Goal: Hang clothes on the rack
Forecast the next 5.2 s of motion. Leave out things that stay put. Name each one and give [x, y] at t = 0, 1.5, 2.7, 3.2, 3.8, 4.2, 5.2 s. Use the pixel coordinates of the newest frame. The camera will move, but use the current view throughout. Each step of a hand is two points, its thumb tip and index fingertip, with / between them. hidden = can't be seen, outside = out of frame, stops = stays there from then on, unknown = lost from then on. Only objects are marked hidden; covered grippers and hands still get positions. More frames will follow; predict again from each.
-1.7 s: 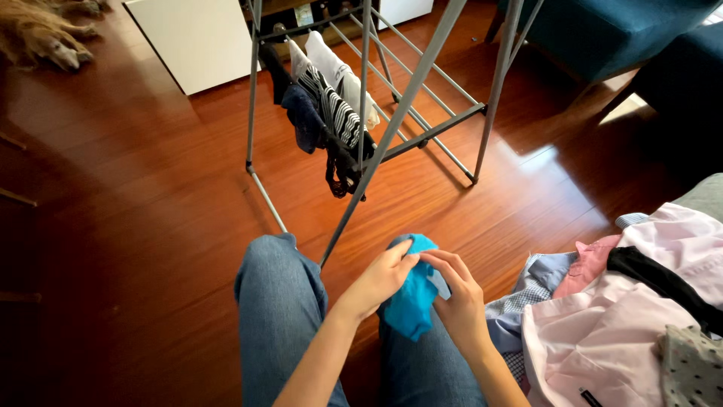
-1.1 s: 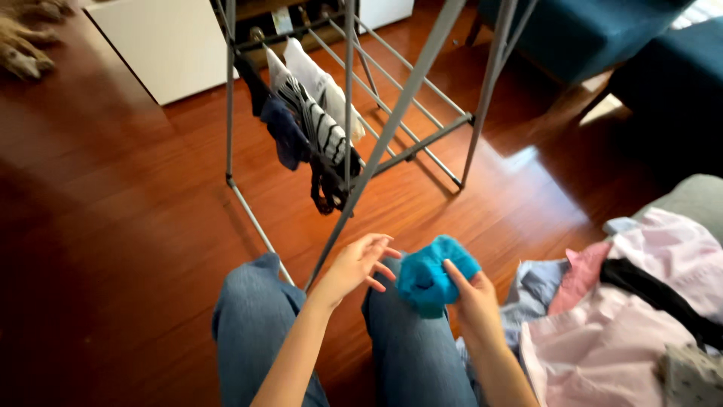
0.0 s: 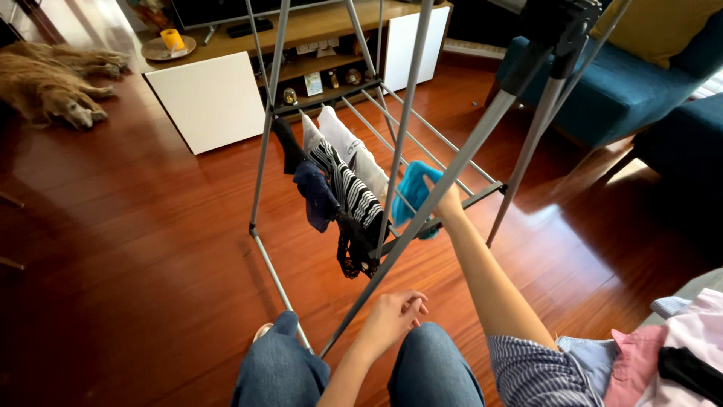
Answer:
turquoise underwear: [416, 198] [399, 210] [399, 202] [400, 204] [398, 204] [401, 219] [401, 219]
left hand: [419, 299]/[427, 303] [419, 304]/[428, 306] [425, 305]/[432, 309] [428, 307]/[435, 306] [425, 307]/[434, 306] [412, 301]/[421, 293] outside
right hand: [423, 177]/[431, 179] [403, 212]/[411, 203] [401, 183]/[398, 183] [413, 218]/[423, 215] [416, 214]/[413, 214] [465, 253]/[465, 250] outside

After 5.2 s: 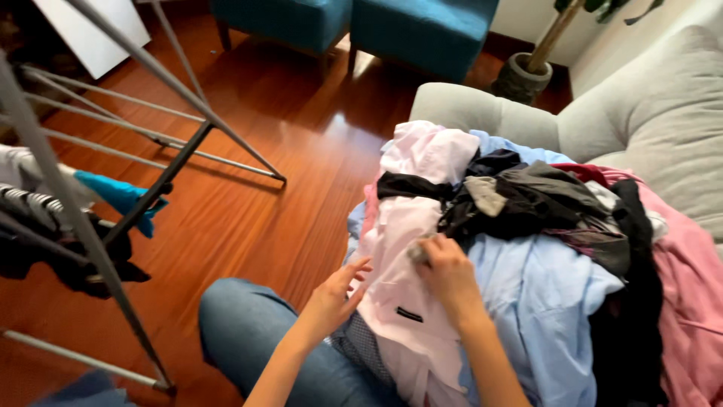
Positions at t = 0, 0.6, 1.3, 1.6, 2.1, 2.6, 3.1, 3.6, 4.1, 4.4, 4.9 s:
light grey underwear: [616, 203] [616, 203] [616, 203] [616, 203] [616, 203] [616, 203] [616, 203] [616, 203] [619, 213] [621, 219] [527, 234]
grey dotted sock: [419, 254] [430, 273] [397, 235] stops
small black garment: [456, 224] [456, 224] [433, 248] [420, 250] [446, 262] [488, 253] [449, 234] [449, 234] [449, 234] [449, 234] hidden
maroon patterned sock: [590, 243] [590, 243] [590, 243] [590, 243] [590, 243] [580, 236] [486, 271] [485, 282] [490, 280] [482, 279] [460, 298]
long black garment: [635, 249] [635, 249] [635, 249] [635, 249] [635, 249] [635, 249] [635, 249] [628, 226] [584, 270] stops
left hand: [365, 289]/[371, 260] [387, 292]/[407, 279] [369, 284]/[388, 262] [374, 281]/[385, 251] [422, 282]/[433, 266] [457, 274]/[485, 265] [448, 292]/[464, 252] [444, 280]/[458, 271] [451, 272]/[475, 252] [433, 273]/[462, 250] [391, 282]/[421, 238]
right hand: [420, 268]/[418, 248] [475, 225]/[496, 191] [426, 253]/[422, 250] [418, 258]/[411, 236] [586, 264]/[592, 245] [567, 251]/[573, 251] [480, 263]/[481, 256] [602, 240]/[613, 224] [608, 236]/[620, 223] [588, 218]/[591, 209] [454, 270]/[449, 258]

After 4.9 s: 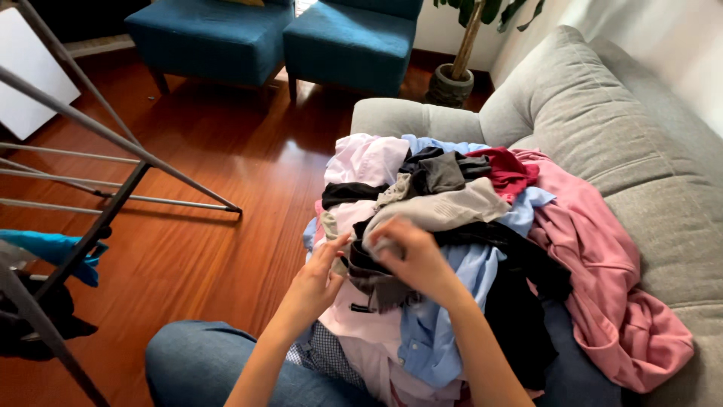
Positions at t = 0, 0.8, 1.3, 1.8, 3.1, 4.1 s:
light grey underwear: [435, 210] [277, 247] [186, 318] [192, 349] [181, 301] [138, 203]
maroon patterned sock: [388, 277] [350, 313] [350, 313] [350, 313] [350, 313] hidden
left hand: [331, 278]/[351, 233] [297, 262]/[287, 252] [177, 288]/[189, 276] [85, 336]/[98, 360] [152, 354]/[140, 318] [28, 303]/[45, 299]
right hand: [379, 254]/[372, 243] [343, 271]/[335, 257] [212, 337]/[197, 308] [199, 322]/[184, 303] [193, 287]/[189, 244] [127, 176]/[128, 174]

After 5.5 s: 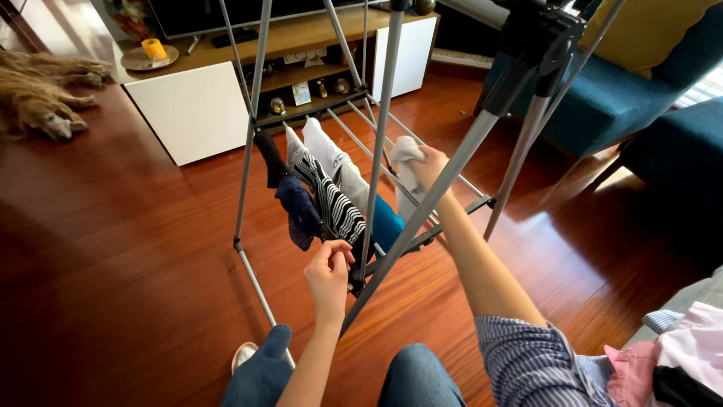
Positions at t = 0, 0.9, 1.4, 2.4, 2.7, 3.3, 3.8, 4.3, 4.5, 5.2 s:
light grey underwear: [409, 175] [390, 191] [384, 182] [367, 162] [371, 162] [362, 156] [363, 157] [354, 149] [352, 146] [358, 158]
left hand: [337, 256]/[351, 254] [342, 256]/[354, 250] [344, 257]/[357, 251] [344, 235]/[359, 224] [356, 171]/[365, 156] [364, 162]/[362, 148] [359, 146]/[359, 146] [347, 136]/[348, 137] [345, 141]/[350, 127] [340, 324]/[351, 321]
right hand: [405, 162]/[410, 151] [405, 209]/[401, 195] [401, 191]/[394, 187] [391, 179]/[382, 174] [394, 182]/[383, 171] [390, 186]/[383, 174] [390, 179]/[385, 176] [366, 172]/[363, 154] [364, 176]/[365, 152] [480, 334]/[472, 329]

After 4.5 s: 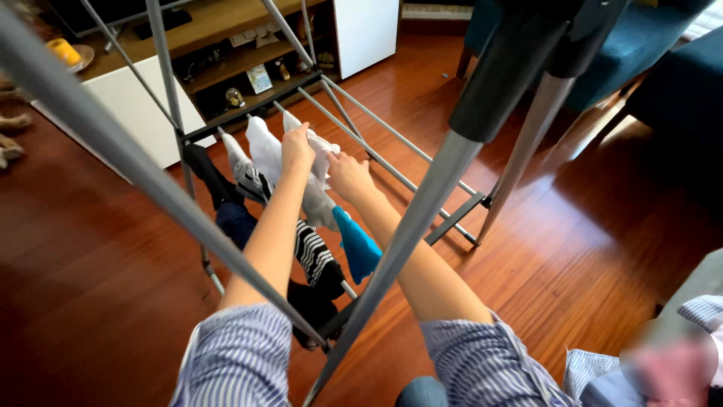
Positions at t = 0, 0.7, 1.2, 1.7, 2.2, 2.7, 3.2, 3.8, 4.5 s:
light grey underwear: [313, 147] [323, 175] stops
left hand: [304, 143]/[307, 125] outside outside outside outside outside outside outside outside
right hand: [331, 183]/[328, 154] outside outside outside unknown

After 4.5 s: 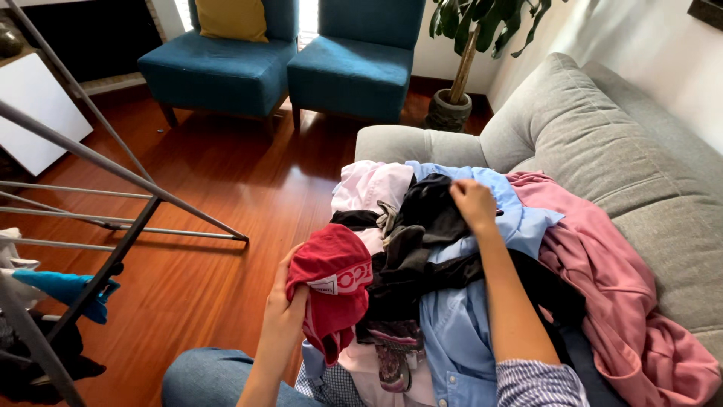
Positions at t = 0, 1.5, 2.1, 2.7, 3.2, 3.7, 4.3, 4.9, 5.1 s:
red boxer briefs: [332, 283] [312, 280] [279, 308] [239, 325] [196, 387] [205, 375] [225, 379] [240, 377] [241, 375]
dark grey garment: [403, 249] [401, 262] [390, 257] stops
navy underwear with striped waistband: [435, 206] [424, 218] stops
left hand: [305, 281]/[304, 247] [284, 282]/[280, 247] [255, 290]/[246, 272] [173, 368]/[163, 332] outside/[40, 400] outside [180, 385]/[187, 371] [206, 368]/[196, 362] [210, 370]/[195, 361]
right hand: [452, 187]/[452, 184] [428, 269]/[422, 268] [332, 315]/[318, 251] [283, 283]/[284, 255] [270, 285]/[267, 277] [257, 276]/[236, 254] [258, 298]/[242, 313] [286, 292]/[279, 309] [283, 290]/[277, 306]

